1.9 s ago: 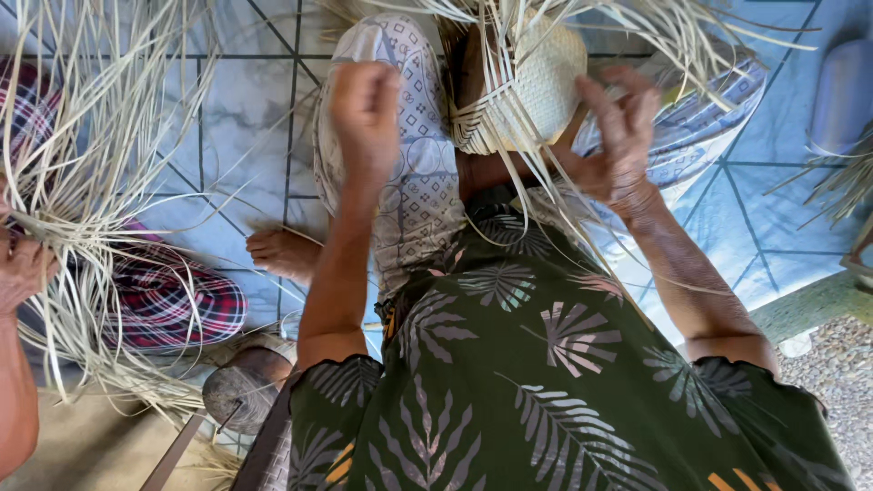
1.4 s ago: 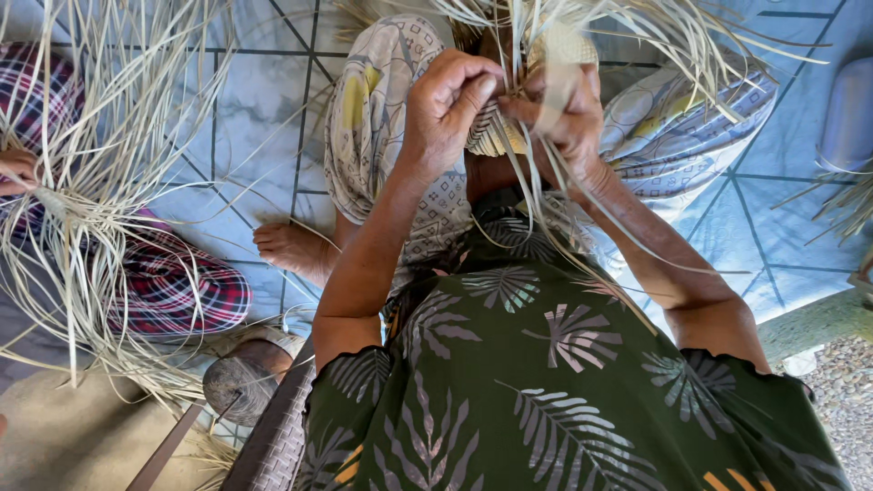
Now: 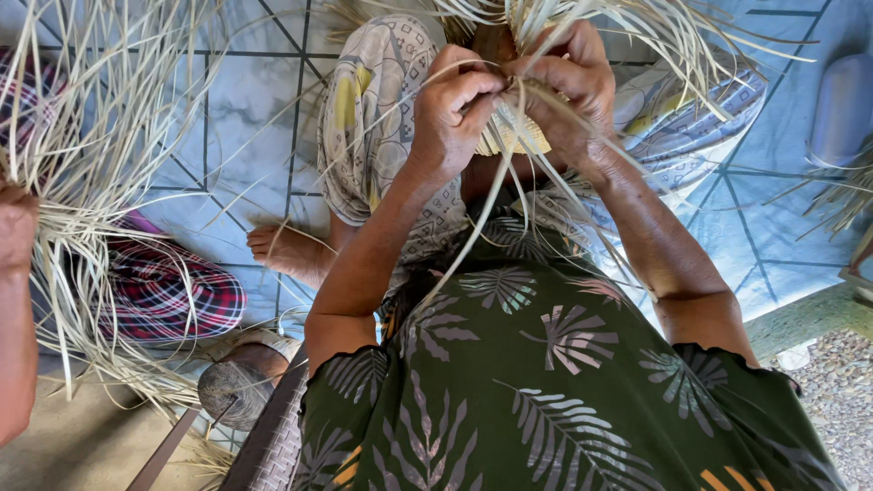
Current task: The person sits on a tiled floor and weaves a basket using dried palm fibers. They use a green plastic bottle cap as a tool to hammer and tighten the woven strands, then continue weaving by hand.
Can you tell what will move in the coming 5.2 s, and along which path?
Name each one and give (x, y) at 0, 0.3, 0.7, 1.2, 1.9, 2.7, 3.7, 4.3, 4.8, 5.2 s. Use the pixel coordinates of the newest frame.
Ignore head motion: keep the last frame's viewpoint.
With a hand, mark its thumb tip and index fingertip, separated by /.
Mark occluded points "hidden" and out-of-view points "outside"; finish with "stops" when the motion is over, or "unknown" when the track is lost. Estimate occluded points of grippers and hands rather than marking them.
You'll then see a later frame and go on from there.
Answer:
partly woven palm fiber basket: (518, 90) (520, 90) (519, 90) (521, 91) (528, 83) (538, 81) (514, 90) (527, 92) stops
left hand: (504, 93)/(502, 88) (502, 90)/(500, 85) (509, 91)/(493, 72) (517, 89)/(502, 64) outside (542, 71)/(503, 73) (439, 185)/(438, 209) (480, 99)/(470, 103) (481, 100)/(486, 86) (480, 107)/(472, 98)
right hand: (506, 88)/(508, 74) (501, 97)/(509, 88) (496, 75)/(508, 62) (494, 72)/(508, 65) (528, 188)/(504, 183) (504, 132)/(501, 121) (489, 87)/(524, 72) (516, 154)/(555, 80) (488, 90)/(491, 67) (495, 132)/(500, 112)

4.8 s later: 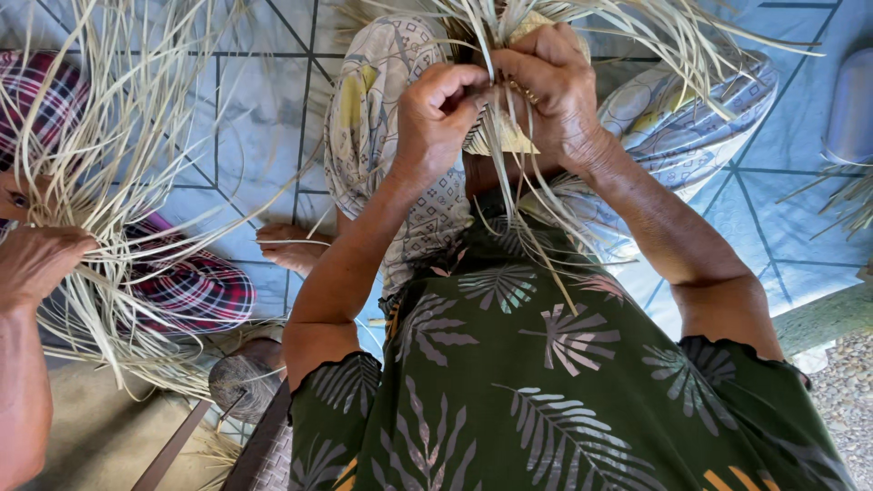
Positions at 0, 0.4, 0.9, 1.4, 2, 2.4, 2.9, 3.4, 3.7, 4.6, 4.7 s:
left hand: (480, 94)/(485, 80) (481, 101)/(472, 92) (492, 88)/(477, 92) (502, 93)/(496, 17) (501, 91)/(491, 61) (502, 94)/(489, 19) (500, 93)/(487, 29) (499, 83)/(477, 87) (507, 81)/(483, 83) (511, 78)/(485, 59) (513, 76)/(485, 49)
right hand: (486, 84)/(489, 60) (493, 126)/(498, 106) (505, 131)/(498, 99) (507, 63)/(509, 33) (503, 69)/(508, 53) (509, 64)/(508, 38) (491, 58)/(492, 49) (504, 78)/(523, 90) (511, 41)/(520, 51) (533, 54)/(541, 55) (527, 59)/(523, 56)

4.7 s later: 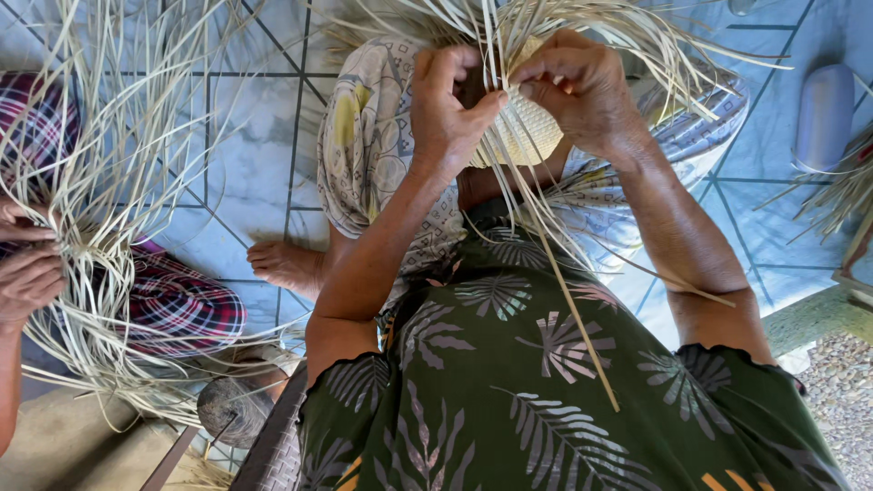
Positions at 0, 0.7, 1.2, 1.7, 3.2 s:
left hand: (504, 95)/(476, 70) (511, 88)/(497, 87) (505, 89)/(506, 69) (498, 88)/(478, 87) (475, 103)/(467, 103)
right hand: (518, 79)/(515, 77) (521, 67)/(507, 69) (516, 76)/(519, 71) (511, 80)/(514, 76) (503, 124)/(531, 86)

